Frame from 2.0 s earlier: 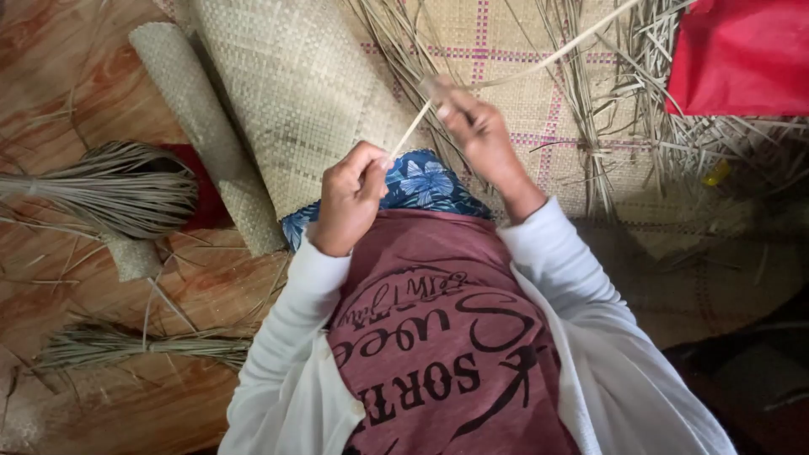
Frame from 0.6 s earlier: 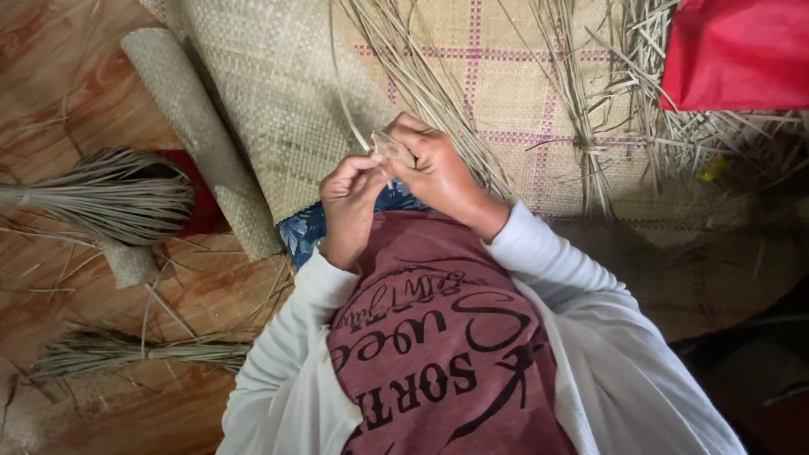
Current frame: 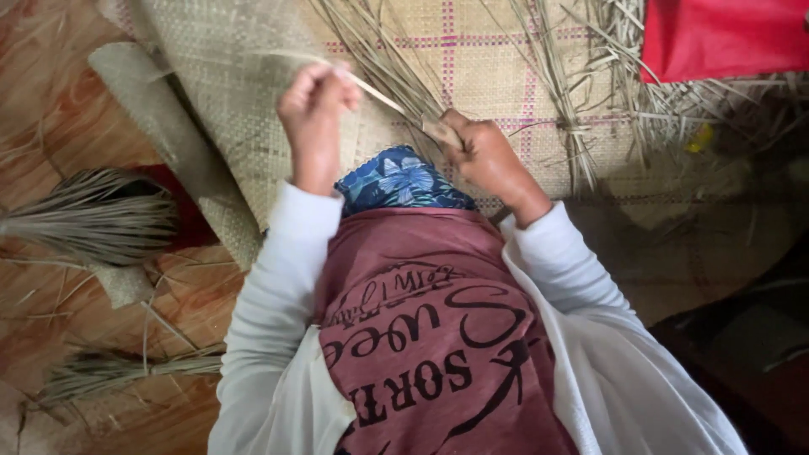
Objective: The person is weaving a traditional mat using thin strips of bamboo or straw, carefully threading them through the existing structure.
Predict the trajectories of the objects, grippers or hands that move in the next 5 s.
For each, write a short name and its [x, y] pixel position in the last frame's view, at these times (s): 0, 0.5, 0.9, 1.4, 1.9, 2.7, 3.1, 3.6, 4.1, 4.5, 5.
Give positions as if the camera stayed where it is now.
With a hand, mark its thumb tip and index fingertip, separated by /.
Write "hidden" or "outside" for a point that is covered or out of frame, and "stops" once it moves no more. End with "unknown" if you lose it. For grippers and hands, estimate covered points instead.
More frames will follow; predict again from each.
flat bamboo scraper stick: [441, 131] [510, 124] [603, 110] [578, 84] [603, 80] [582, 91] [476, 90] [454, 104] [396, 83] [429, 69] [428, 107]
thin pale straw strip: hidden hidden hidden hidden [602, 64] [567, 38] [443, 88] [418, 85] hidden hidden hidden
long pale straw strip: hidden hidden hidden hidden hidden hidden hidden hidden hidden [395, 66] [420, 30]
left hand: [341, 72]/[344, 66] [411, 150]/[413, 138] [409, 154]/[409, 143] [409, 154]/[410, 144] [407, 155]/[407, 145] [403, 151]/[408, 138] [426, 134]/[433, 119] [402, 126]/[407, 121] [291, 174]/[303, 174] [351, 169]/[347, 152] [394, 125]/[399, 128]
right hand: [445, 153]/[443, 140] [497, 129]/[508, 126] [599, 118]/[604, 120] [581, 93]/[582, 95] [590, 87]/[589, 92] [596, 16]/[593, 15] [456, 61]/[448, 61] [434, 90]/[428, 90] [390, 95]/[410, 93] [409, 85]/[415, 93] [398, 95]/[403, 100]

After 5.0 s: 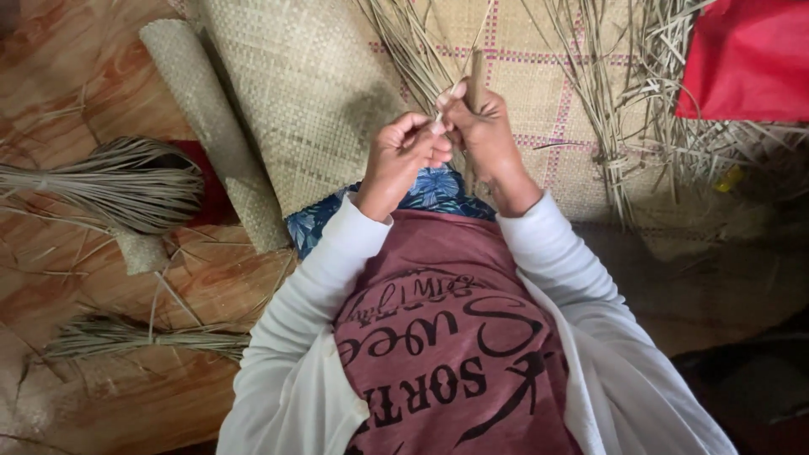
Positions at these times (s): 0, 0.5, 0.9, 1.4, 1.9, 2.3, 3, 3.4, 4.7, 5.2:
flat bamboo scraper stick: [474, 114] [445, 131] [452, 159] [472, 166] [441, 147] [463, 166] [443, 148] [475, 162] [438, 158] [441, 154]
long pale straw strip: [478, 38] [439, 102] [439, 89] [447, 126] [439, 99] [450, 94] [439, 87] [455, 126] [433, 119] [443, 97]
left hand: [438, 128]/[443, 131] [424, 135]/[426, 135] [420, 141]/[427, 147] [384, 185]/[391, 191] [416, 155]/[425, 154] [391, 178]/[402, 184] [417, 158]/[426, 159] [382, 190]/[395, 198] [413, 166]/[420, 170] [406, 187]/[407, 173]
right hand: [446, 99]/[450, 104] [434, 131]/[434, 137] [434, 130]/[442, 161] [455, 120]/[456, 152] [434, 140]/[431, 158] [444, 133]/[446, 164] [430, 145]/[436, 166] [458, 130]/[459, 159] [425, 157]/[434, 178] [436, 152]/[443, 173]

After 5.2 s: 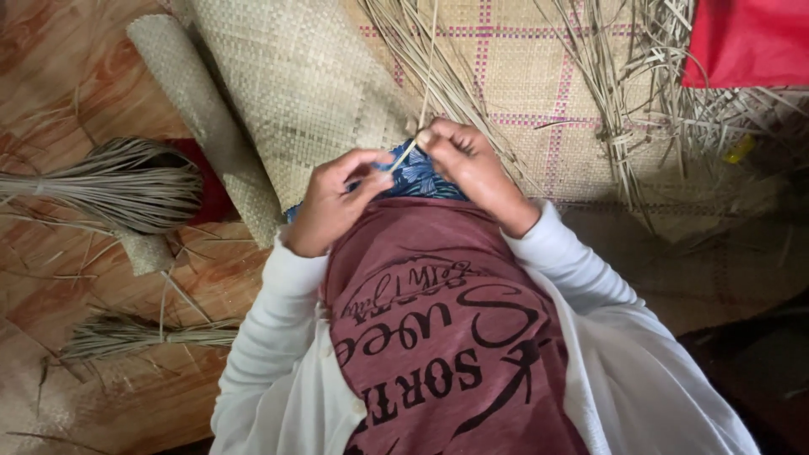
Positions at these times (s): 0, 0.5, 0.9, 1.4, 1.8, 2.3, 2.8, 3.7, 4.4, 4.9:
flat bamboo scraper stick: [430, 136] [448, 153] [416, 141] [431, 164] [491, 155] [380, 163] [501, 37] [394, 145] [379, 155] [530, 16]
long pale straw strip: [429, 76] [422, 133] [412, 93] [405, 149] [447, 118] [390, 72] [378, 139] [384, 121] [382, 89] hidden
left hand: [394, 173]/[395, 159] [381, 174]/[386, 186] [397, 162]/[402, 153] [381, 171]/[393, 179] [359, 186]/[367, 192] [373, 167]/[374, 158] [353, 205]/[359, 207] [372, 162]/[370, 154] [371, 177]/[368, 168] [303, 202]/[303, 191]
right hand: [424, 135]/[433, 157] [430, 126]/[437, 154] [412, 145]/[424, 167] [413, 146]/[425, 175] [483, 87]/[479, 124] [386, 176]/[361, 144] [499, 46]/[489, 26] [391, 134]/[402, 160] [397, 175]/[371, 150] [516, 2]/outside

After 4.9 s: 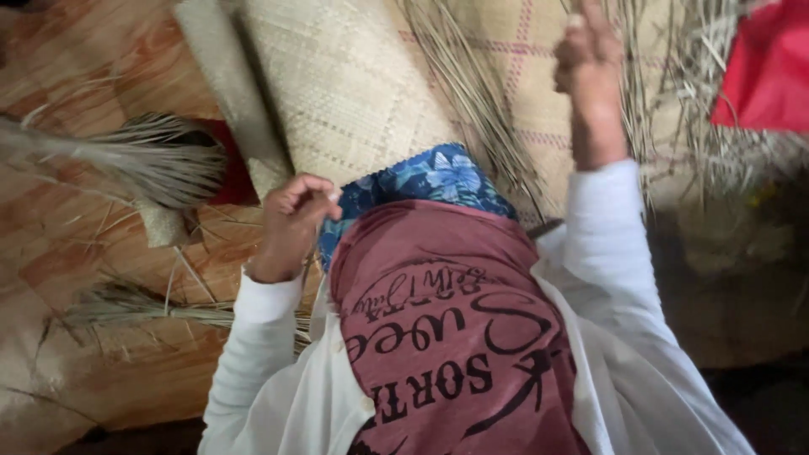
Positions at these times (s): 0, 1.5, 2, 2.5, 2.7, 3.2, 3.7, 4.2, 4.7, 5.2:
flat bamboo scraper stick: [579, 44] hidden hidden [485, 89] [443, 112] [371, 82] [425, 143] [509, 162] [506, 167] [495, 92]
long pale straw strip: hidden [474, 105] [490, 83] [456, 8] [479, 30] [366, 85] [429, 127] [458, 136] [462, 62] [485, 82]
left hand: [336, 198]/[338, 187] [271, 189]/[271, 185] [293, 186]/[296, 182] [303, 125]/[303, 130] [312, 130]/[310, 131] [357, 125]/[368, 104] [402, 162]/[412, 164] [388, 165]/[396, 170] [407, 150]/[416, 145] [421, 162]/[429, 167]
right hand: [568, 30]/[558, 17] [763, 26]/[719, 37] unknown

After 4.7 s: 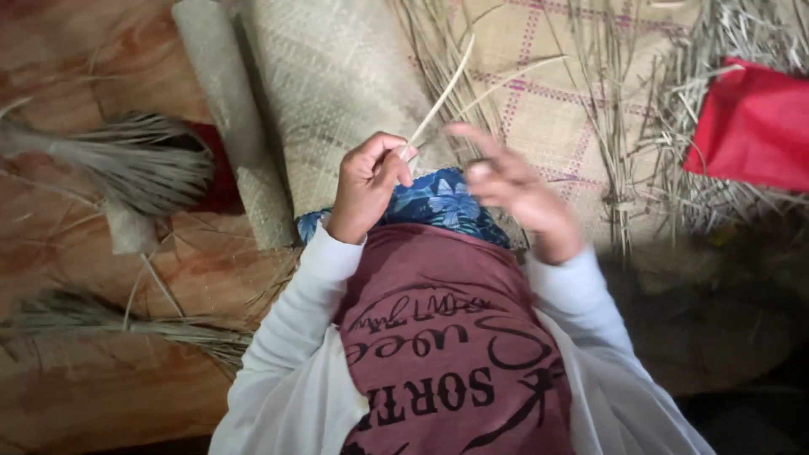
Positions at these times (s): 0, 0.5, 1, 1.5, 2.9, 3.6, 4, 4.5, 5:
flat bamboo scraper stick: [493, 177] [483, 109] [437, 136] [680, 103] [504, 157] [402, 103] [457, 104] [633, 57] [446, 152]
long pale straw strip: [455, 78] [475, 98] [463, 73] [482, 98] [427, 139] [437, 117] [443, 104] [449, 71] [458, 109]
left hand: [399, 157]/[408, 153] [412, 169]/[420, 174] [411, 157]/[421, 160] [400, 158]/[411, 163] [370, 120]/[367, 113] [373, 125]/[378, 119] [323, 121]/[327, 121] [250, 127]/[248, 124] [423, 153]/[441, 161]
right hand: [477, 187]/[457, 125] [481, 121]/[478, 83] [426, 146]/[443, 138] [722, 64]/[699, 16] [494, 108]/[470, 120] [410, 121]/[410, 155] [464, 99]/[449, 130] [671, 18]/[644, 40] [467, 142]/[444, 176]

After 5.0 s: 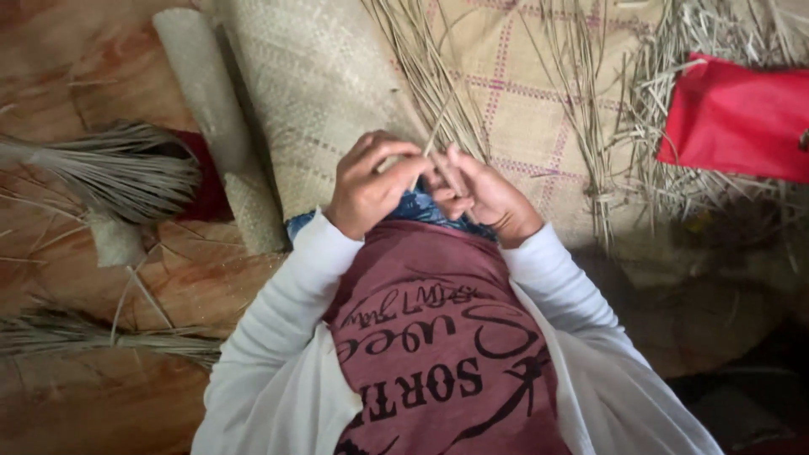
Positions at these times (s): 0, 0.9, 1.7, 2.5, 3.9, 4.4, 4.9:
flat bamboo scraper stick: [434, 154] [397, 131] [469, 117] [409, 137] [351, 145] [527, 187] [522, 166]
long pale straw strip: [442, 111] [431, 83] [331, 150] [454, 116] [325, 118] [389, 128] hidden
left hand: [409, 154]/[427, 161] [392, 161]/[397, 167] [135, 223]/[132, 206] [412, 164]/[413, 170] [274, 48]/[277, 26] outside [344, 32]/[332, 10]
right hand: [453, 144]/[432, 178] [409, 149]/[401, 172] [484, 115]/[470, 143] [423, 156]/[420, 178] [359, 161]/[346, 150] [499, 210]/[495, 217] [510, 165]/[503, 172]

